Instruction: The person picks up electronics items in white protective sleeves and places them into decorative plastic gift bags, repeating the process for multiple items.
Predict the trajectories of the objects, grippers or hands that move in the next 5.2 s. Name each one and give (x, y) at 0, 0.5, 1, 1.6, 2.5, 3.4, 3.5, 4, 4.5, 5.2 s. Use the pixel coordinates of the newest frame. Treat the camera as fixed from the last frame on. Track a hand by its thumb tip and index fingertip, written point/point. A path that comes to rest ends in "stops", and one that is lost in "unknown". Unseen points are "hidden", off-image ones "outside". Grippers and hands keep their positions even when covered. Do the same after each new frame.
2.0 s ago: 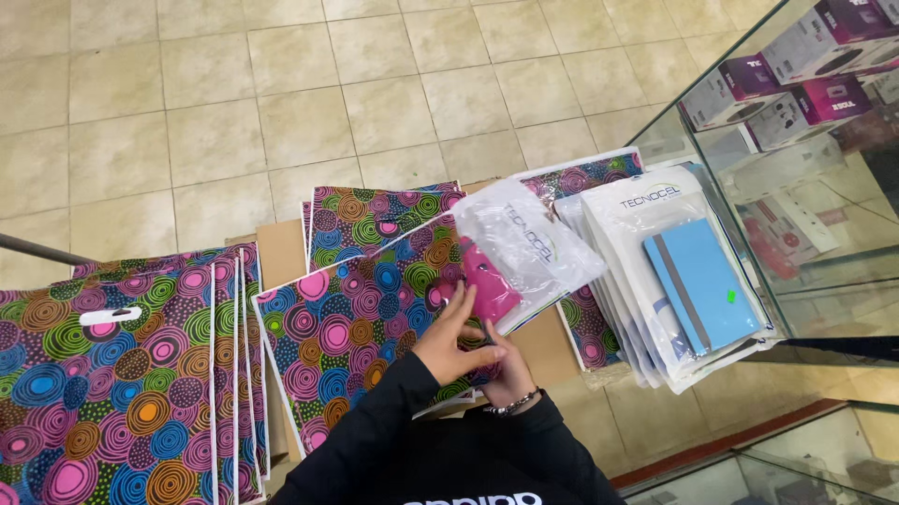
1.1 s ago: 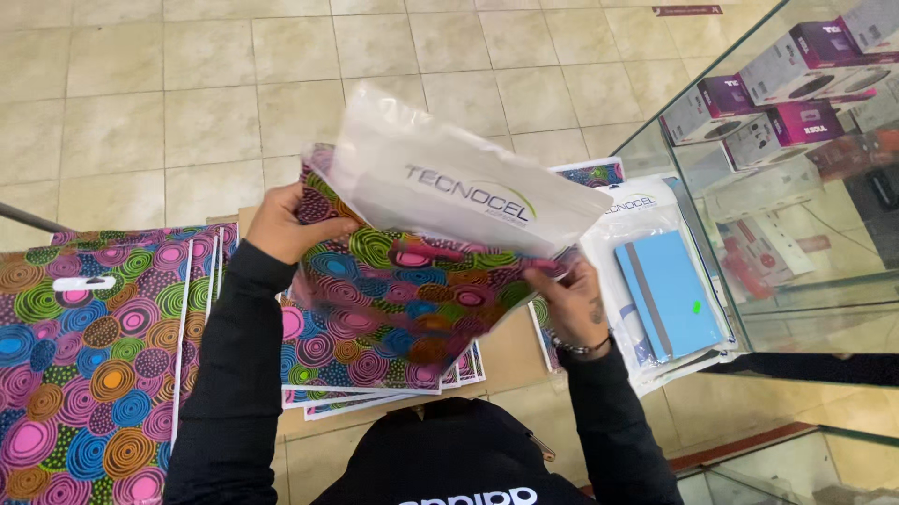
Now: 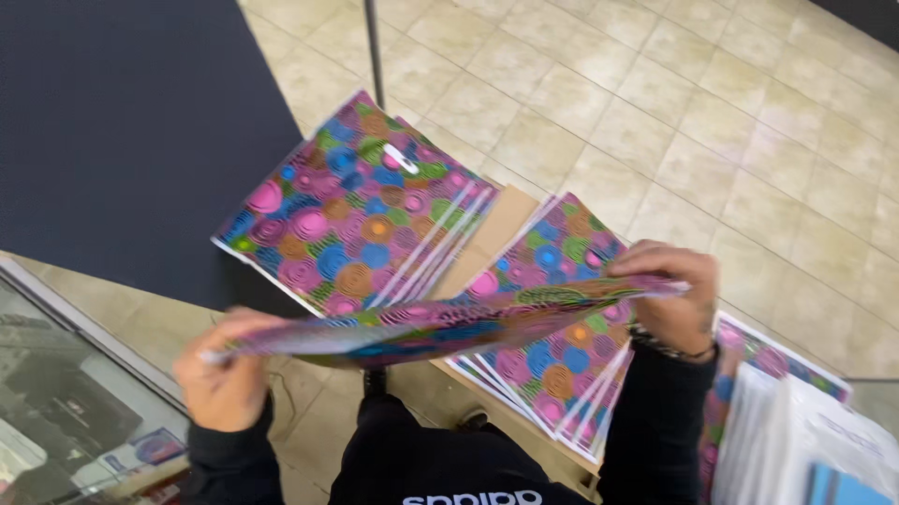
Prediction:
colorful swirl-patterned gift bag: (442, 327) (363, 190) (388, 227) stops
blue tablet case with gray strap in white sleeve: (840, 463) (840, 463) (840, 463) (840, 463) (840, 463) (840, 463) (840, 463) (840, 463) (840, 463) (800, 477)
colorful swirl-patterned gift bag: (551, 330) (551, 330) (551, 330) (551, 330) (625, 317) (603, 340) (612, 336) stops
left hand: (281, 342)/(290, 332) (331, 58)/(323, 59) (409, 130)/(399, 97) (518, 439)/(520, 426) (553, 306)/(554, 300) (449, 312)/(457, 303) (436, 312)/(456, 294) (694, 397)/(652, 393) (729, 504)/(688, 500) (675, 413)/(648, 388)
right hand: (603, 280)/(604, 271) (475, 163)/(480, 166) (525, 252)/(528, 250) (566, 435)/(557, 432) (629, 351)/(620, 346) (542, 400)/(548, 389) (528, 396)/(546, 390) (697, 481)/outside outside outside

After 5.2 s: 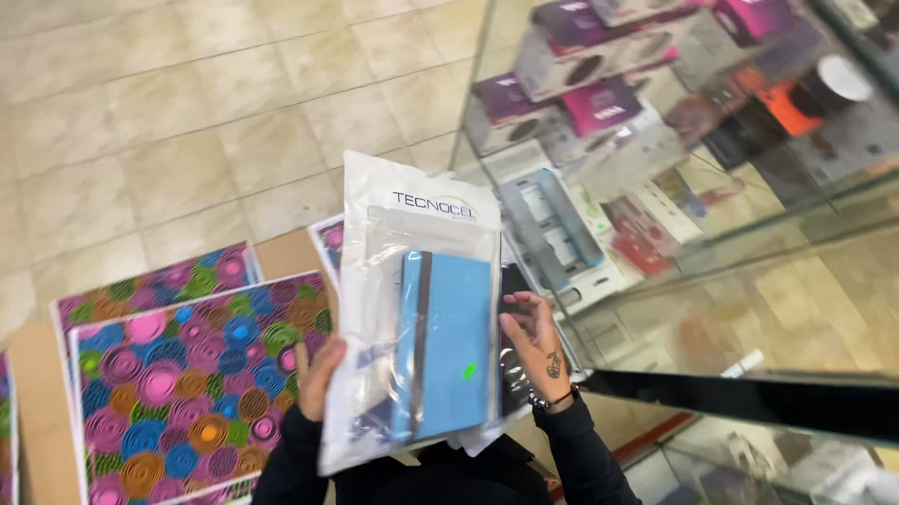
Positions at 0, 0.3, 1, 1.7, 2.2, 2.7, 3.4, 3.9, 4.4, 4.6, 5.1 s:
blue tablet case with gray strap in white sleeve: (417, 311) (303, 353) (335, 285) (398, 309) (355, 278) (375, 308) (383, 343) (383, 329) (372, 322) (356, 318) (358, 319)
colorful swirl-patterned gift bag: (197, 400) (197, 400) (200, 379) (195, 376) (164, 381) (130, 389) (166, 379) (154, 377) (148, 404) (157, 422) (195, 427)
left hand: (339, 348)/(329, 337) (274, 380)/(291, 373) (202, 427)/(170, 424) (339, 425)/(326, 419) (300, 430)/(292, 418) (262, 428)/(233, 402) (298, 440)/(277, 392) (289, 459)/(277, 396) (287, 461)/(286, 402) (317, 452)/(300, 395) (274, 325)/(277, 303)
right hand: (506, 317)/(516, 300) (389, 362)/(384, 349) (354, 365)/(376, 328) (392, 380)/(425, 352) (388, 338)/(398, 316) (400, 340)/(407, 321) (392, 369)/(423, 356) (360, 380)/(397, 368) (347, 367)/(389, 366) (338, 364)/(370, 366) (328, 392)/(347, 390)

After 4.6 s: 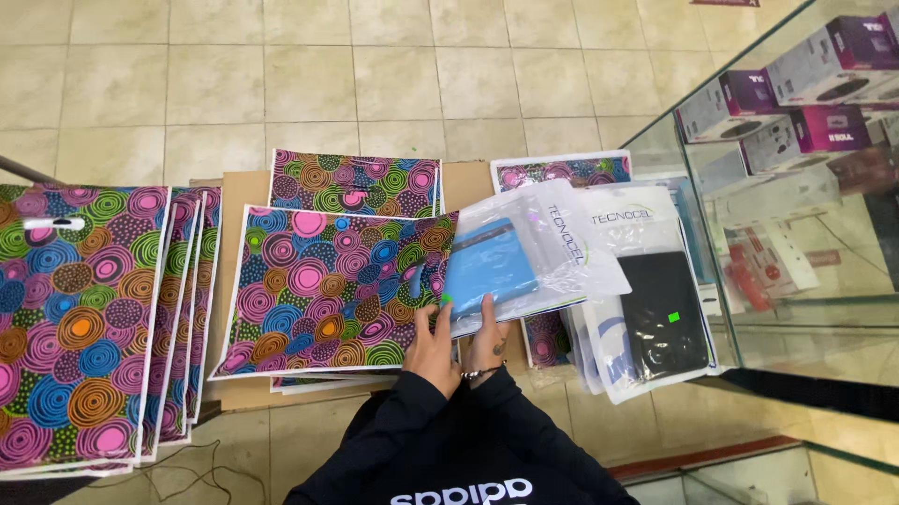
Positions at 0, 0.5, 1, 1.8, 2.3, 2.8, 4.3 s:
blue tablet case with gray strap in white sleeve: (513, 260) (496, 263) (485, 217) hidden hidden hidden hidden
colorful swirl-patterned gift bag: (337, 292) (348, 309) (397, 296) (464, 276) (367, 336) (34, 436) (37, 350)
left hand: (451, 364)/(449, 311) (436, 242)/(438, 224) (399, 195)/(395, 192) (328, 304)/(308, 317) (229, 434)/(220, 447) outside (373, 380)/(375, 383)
right hand: (486, 295)/(498, 307) (450, 319)/(458, 323) (478, 312)/(484, 290) (611, 235)/(622, 204) (505, 223)/(506, 190) (107, 277)/(64, 224) (378, 288)/(378, 294)

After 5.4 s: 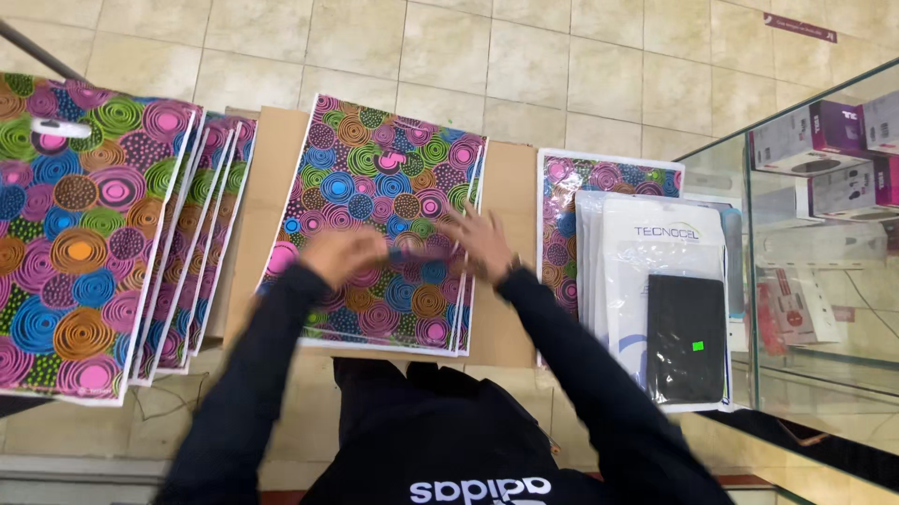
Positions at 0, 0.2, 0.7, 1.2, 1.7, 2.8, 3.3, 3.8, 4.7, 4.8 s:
black tablet case in white sleeve: (667, 302) (667, 302) (667, 302) (667, 302) (667, 302) (619, 279) (582, 245) (675, 306) (555, 311) (555, 297)
colorful swirl-patterned gift bag: (377, 224) (363, 163) (429, 226) (420, 238) (420, 238) (420, 238) (383, 230) (377, 210) (376, 198) (375, 195)
left hand: (378, 252)/(379, 250) (308, 129)/(305, 124) (303, 254)/(304, 246) (387, 305)/(401, 273) (583, 340)/(552, 355) (547, 295)/(549, 268) (417, 287)/(388, 268) (402, 286)/(403, 269) (408, 313)/(423, 297) (409, 316)/(424, 295)
right hand: (455, 269)/(437, 227) (458, 179)/(449, 172) (418, 302)/(412, 284) (476, 332)/(465, 357) (703, 430)/(666, 440) (723, 373)/(703, 329) (581, 312)/(584, 294) (601, 348)/(633, 349) (535, 355)/(557, 340) (526, 338)/(551, 320)

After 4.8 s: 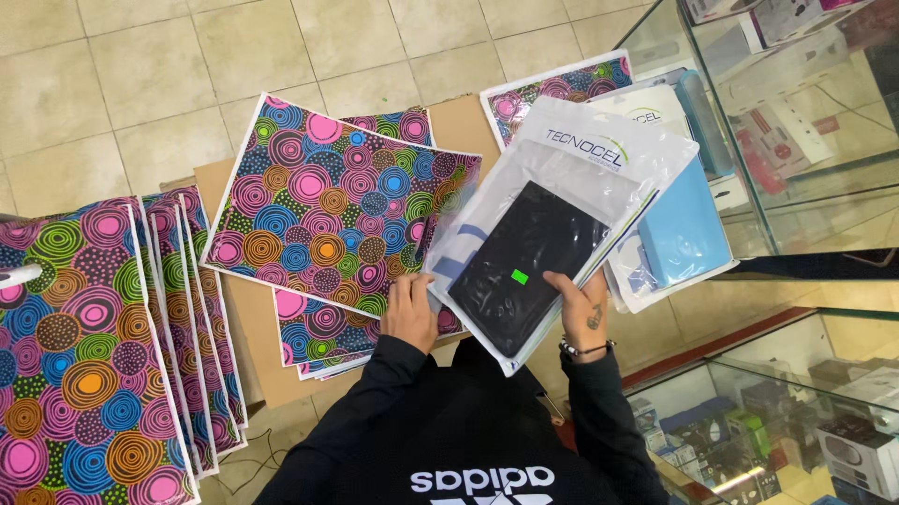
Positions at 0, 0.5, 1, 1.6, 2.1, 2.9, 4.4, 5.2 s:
black tablet case in white sleeve: (555, 231) (549, 214) (560, 188) (520, 225) (506, 184) hidden hidden hidden
colorful swirl-patterned gift bag: (341, 208) (329, 218) (337, 236) (352, 259) (393, 241) (446, 265) (10, 410) (4, 405)
left hand: (425, 307)/(430, 282) (434, 318)/(432, 272) (443, 330)/(444, 276) (466, 311)/(455, 241) (409, 177)/(415, 136) (290, 286)/(269, 281) outside (316, 315)/(316, 304)
right hand: (543, 283)/(560, 256) (528, 267)/(559, 235) (524, 250)/(558, 226) (471, 291)/(477, 277) (465, 285)/(478, 259) (590, 204)/(660, 97) (130, 195)/(136, 201) (406, 259)/(379, 277)

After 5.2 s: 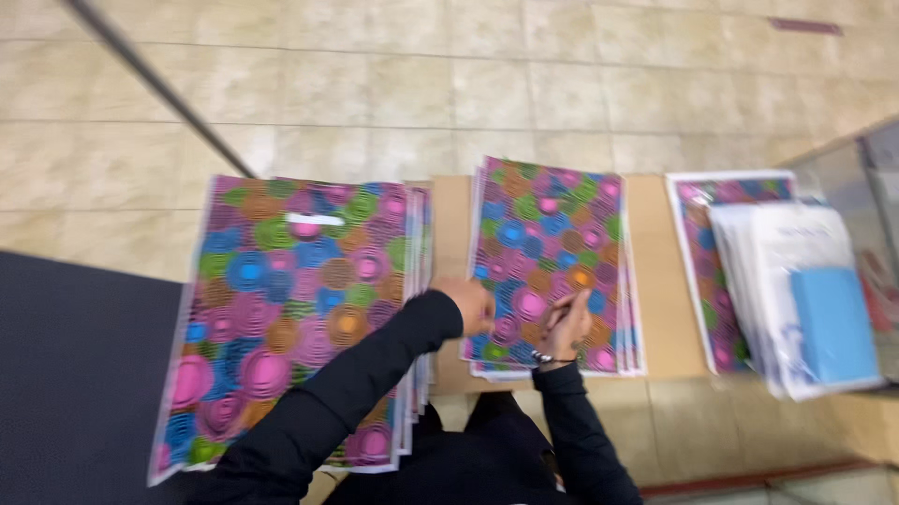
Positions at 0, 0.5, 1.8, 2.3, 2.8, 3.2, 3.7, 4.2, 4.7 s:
colorful swirl-patterned gift bag: (548, 264) (548, 264) (544, 245) (573, 264) (549, 271) (545, 253) stops
plain blue tablet case in white sleeve: (812, 297) (812, 297) (812, 297) (812, 297) (812, 297) (812, 297) (822, 302) outside (702, 289)
left hand: (490, 320)/(485, 312) (565, 390)/(571, 365) (548, 249)/(538, 227) (491, 307)/(506, 308) (505, 318)/(508, 319) (703, 347)/(679, 349) (720, 330)/(699, 338) (857, 317)/(858, 333) (594, 272)/(624, 289)
right hand: (586, 293)/(554, 303) (652, 346)/(626, 356) (608, 245)/(609, 242) (612, 334)/(609, 329) (639, 365)/(635, 351) (804, 398)/(781, 400) outside/(885, 395) outside/(892, 361) (784, 338)/(772, 331)

